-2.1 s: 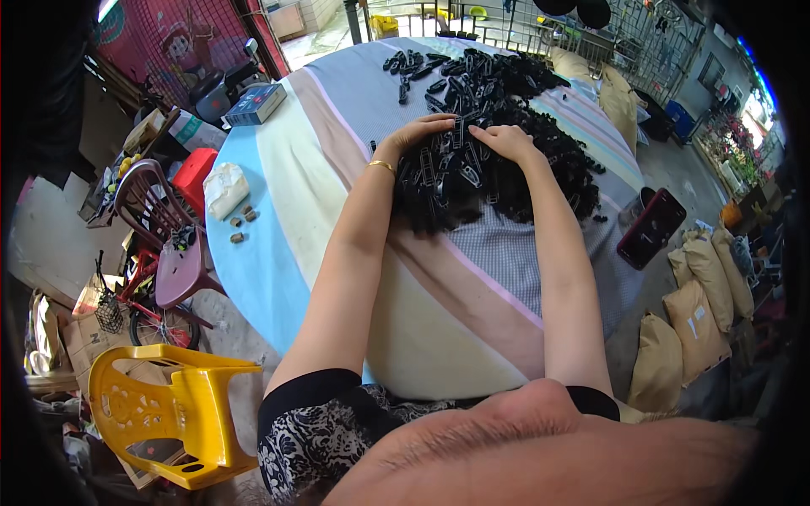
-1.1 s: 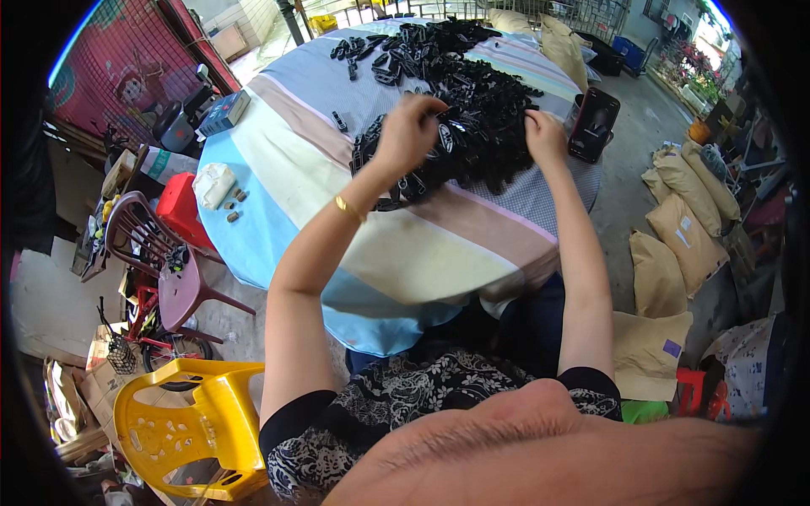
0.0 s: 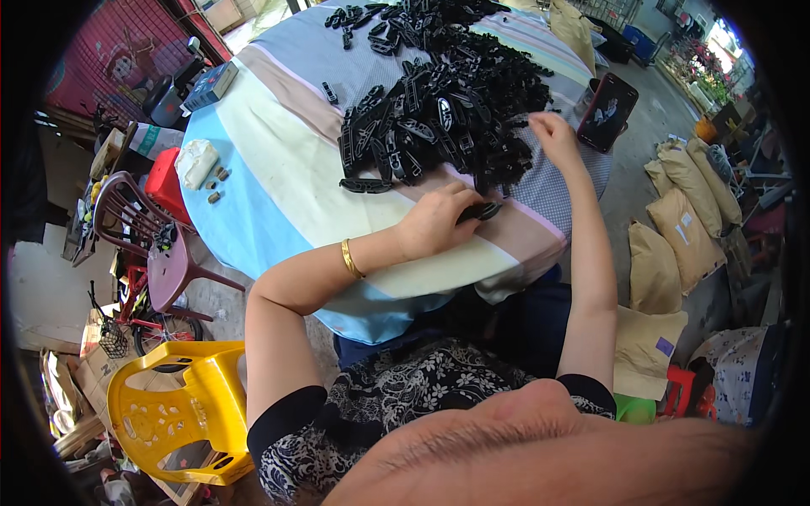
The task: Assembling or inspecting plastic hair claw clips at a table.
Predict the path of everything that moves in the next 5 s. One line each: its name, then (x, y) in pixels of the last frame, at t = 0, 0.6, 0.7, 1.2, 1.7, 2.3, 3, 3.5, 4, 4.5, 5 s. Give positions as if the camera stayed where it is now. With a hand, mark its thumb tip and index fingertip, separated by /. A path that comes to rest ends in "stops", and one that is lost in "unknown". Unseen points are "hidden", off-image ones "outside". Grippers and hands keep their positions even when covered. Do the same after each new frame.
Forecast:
black plastic hair clip: (478, 213) (462, 196) (471, 194) (483, 194) (470, 213) (482, 217) (487, 245) stops
black plastic hair clip: hidden hidden hidden hidden hidden hidden (449, 167) (479, 197) stops
left hand: (470, 227)/(477, 204) (475, 188)/(485, 178) (473, 191)/(484, 178) (469, 189)/(482, 179) (477, 204)/(485, 218) (479, 241)/(490, 215) (452, 175)/(450, 155) (479, 215)/(485, 189) (476, 207)/(477, 191) (481, 207)/(482, 191) (466, 176)/(482, 172)
right hand: (523, 132)/(523, 126) (507, 172)/(504, 159) (496, 188)/(495, 176) (501, 197)/(503, 189) (493, 220)/(489, 210) (496, 226)/(494, 204) (511, 191)/(509, 176) (494, 201)/(495, 190) (497, 209)/(493, 201) (489, 212)/(492, 194) (503, 197)/(506, 188)

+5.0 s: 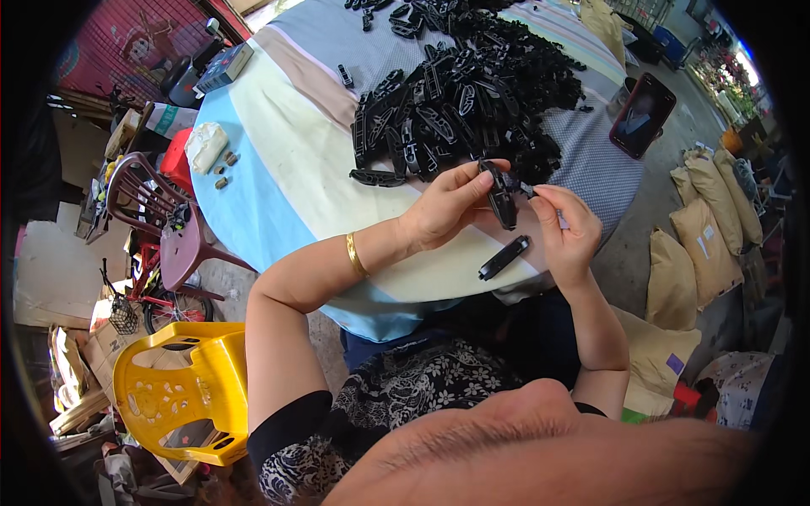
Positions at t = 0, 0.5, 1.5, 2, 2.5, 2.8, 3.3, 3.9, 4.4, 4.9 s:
black plastic hair clip: (499, 195) (487, 224) (502, 248) stops
black plastic hair clip: hidden hidden hidden (484, 183) (491, 197) (488, 196) (502, 205) (499, 229) (491, 233) (491, 233)
black plastic hair clip: hidden hidden hidden hidden hidden hidden hidden hidden (482, 176) (491, 190)
left hand: (488, 174)/(507, 170) (500, 208)/(505, 219) (502, 209)/(498, 193) (491, 197)/(494, 176) (492, 214)/(498, 191) (496, 214)/(501, 193) (500, 218)/(506, 189) (505, 238)/(502, 228) (482, 177)/(490, 162) (492, 203)/(498, 184)
right hand: (528, 201)/(532, 191) (509, 225)/(509, 215) (546, 156)/(544, 147) (555, 171)/(554, 156) (530, 191)/(535, 180) (514, 208)/(512, 199) (511, 220)/(511, 197) (556, 144)/(558, 134) (522, 187)/(532, 172) (542, 188)/(547, 179)

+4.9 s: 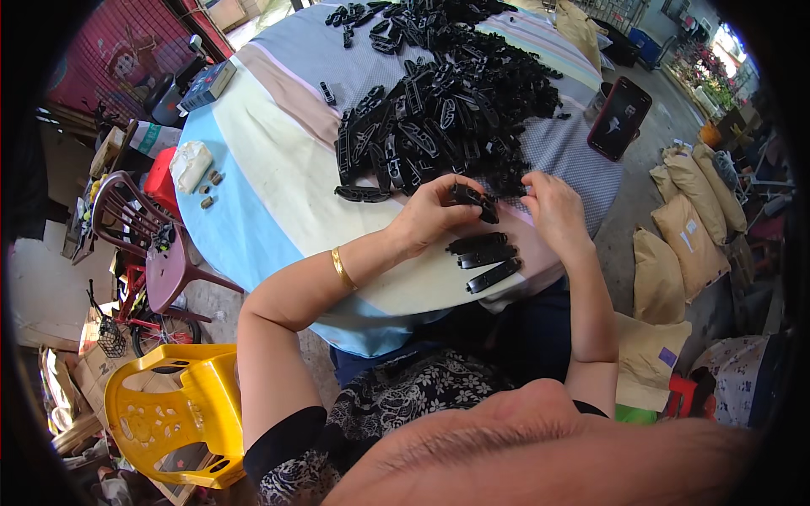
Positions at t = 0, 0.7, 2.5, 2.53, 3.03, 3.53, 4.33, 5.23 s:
black plastic hair clip: (475, 201) (477, 205) (488, 238) stops
black plastic hair clip: hidden hidden (500, 168) (500, 170) (489, 185) (484, 196) (481, 236) (481, 236)
left hand: (476, 214)/(480, 194) (478, 217)/(482, 196) (468, 162)/(481, 146) (469, 161)/(482, 147) (472, 182)/(479, 168) (479, 203)/(476, 182) (445, 166)/(459, 147) (473, 195)/(479, 174)
right hand: (524, 196)/(528, 187) (497, 208)/(501, 203) (518, 179)/(527, 176) (518, 178)/(527, 175) (504, 200)/(503, 196) (485, 213)/(490, 200) (496, 198)/(503, 182) (501, 199)/(502, 196)

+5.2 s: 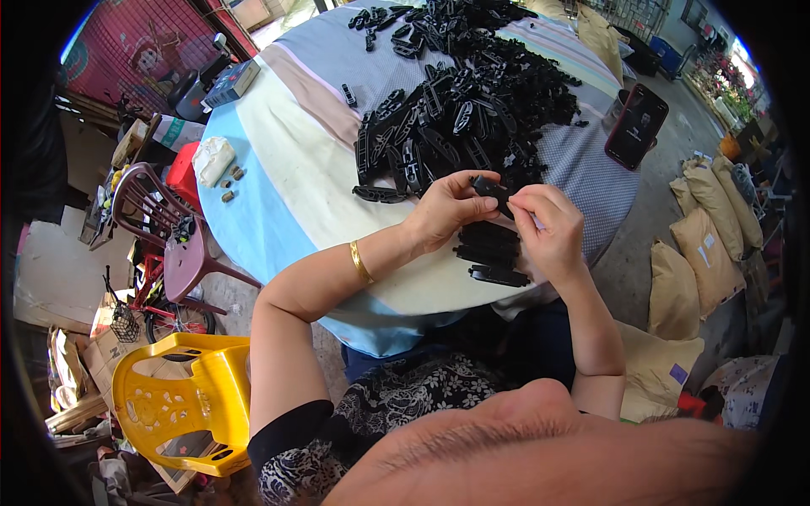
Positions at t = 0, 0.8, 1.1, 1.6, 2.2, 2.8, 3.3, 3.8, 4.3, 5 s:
black plastic hair clip: (495, 195) (491, 210) (499, 210) (502, 233) stops
black plastic hair clip: hidden hidden hidden hidden (499, 183) (502, 196) (492, 193) (503, 196) (512, 222) (512, 222)
left hand: (488, 199)/(495, 179) (491, 218)/(499, 208) (488, 226)/(502, 199) (470, 180)/(491, 160) (478, 173)/(491, 163) (486, 191)/(499, 181) (492, 201)/(494, 180) (498, 208)/(497, 175) (460, 184)/(457, 172) (482, 192)/(491, 169)
right hand: (515, 204)/(515, 201) (508, 217)/(508, 203) (506, 218)/(511, 197) (516, 216)/(521, 204) (528, 192)/(535, 179) (522, 206)/(521, 200) (512, 213)/(514, 203) (510, 214)/(512, 197) (538, 186)/(543, 178) (538, 182)/(544, 174)

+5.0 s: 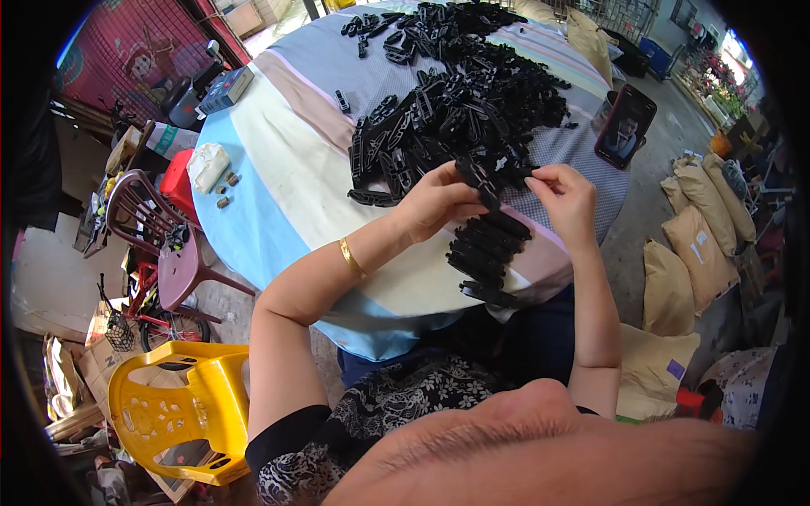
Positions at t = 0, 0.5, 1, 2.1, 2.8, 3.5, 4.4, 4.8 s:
black plastic hair clip: (478, 183) (485, 193) (480, 216) (488, 213) (503, 225) hidden hidden hidden
black plastic hair clip: hidden hidden hidden hidden hidden (483, 189) (479, 222) (495, 215)
left hand: (474, 195)/(483, 173) (483, 207)/(490, 185) (480, 193)/(493, 208) (479, 225)/(491, 199) (438, 177)/(453, 157) (476, 195)/(478, 172) (485, 201)/(496, 215) (478, 231)/(495, 199)
right hand: (529, 184)/(535, 176) (506, 202)/(505, 198) (510, 215)/(503, 209) (497, 220)/(504, 200) (536, 187)/(537, 176) (508, 206)/(509, 201) (505, 220)/(500, 215) (497, 222)/(503, 200)

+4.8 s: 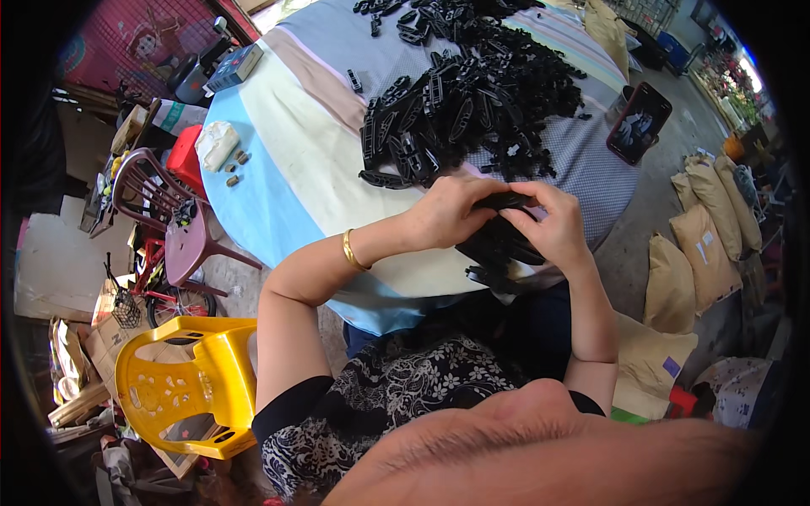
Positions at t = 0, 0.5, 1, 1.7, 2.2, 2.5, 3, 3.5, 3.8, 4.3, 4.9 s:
black plastic hair clip: hidden hidden (459, 130) (501, 179) (495, 177) (501, 189) (512, 223) (513, 210) (513, 210) hidden hidden
black plastic hair clip: hidden hidden hidden hidden hidden hidden hidden (462, 157) (476, 168) (494, 181) (481, 209)
black plastic hair clip: hidden hidden hidden hidden hidden hidden (433, 189) (463, 274) stops
left hand: (488, 217)/(506, 186) (440, 183)/(457, 163) (454, 144)/(456, 127) (481, 174)/(497, 157) (488, 184)/(496, 156) (492, 196)/(495, 168) (422, 200)/(455, 169) (453, 169)/(468, 147) (465, 148)/(479, 146) (484, 184)/(495, 162) (490, 184)/(498, 196)
right hand: (507, 209)/(513, 189) (514, 217)/(514, 201) (553, 168)/(561, 166) (518, 188)/(519, 183) (510, 200)/(507, 195) (498, 205)/(503, 182) (500, 239)/(501, 219) (544, 173)/(543, 165) (531, 173)/(538, 170) (514, 191)/(517, 185) (511, 210)/(502, 204)

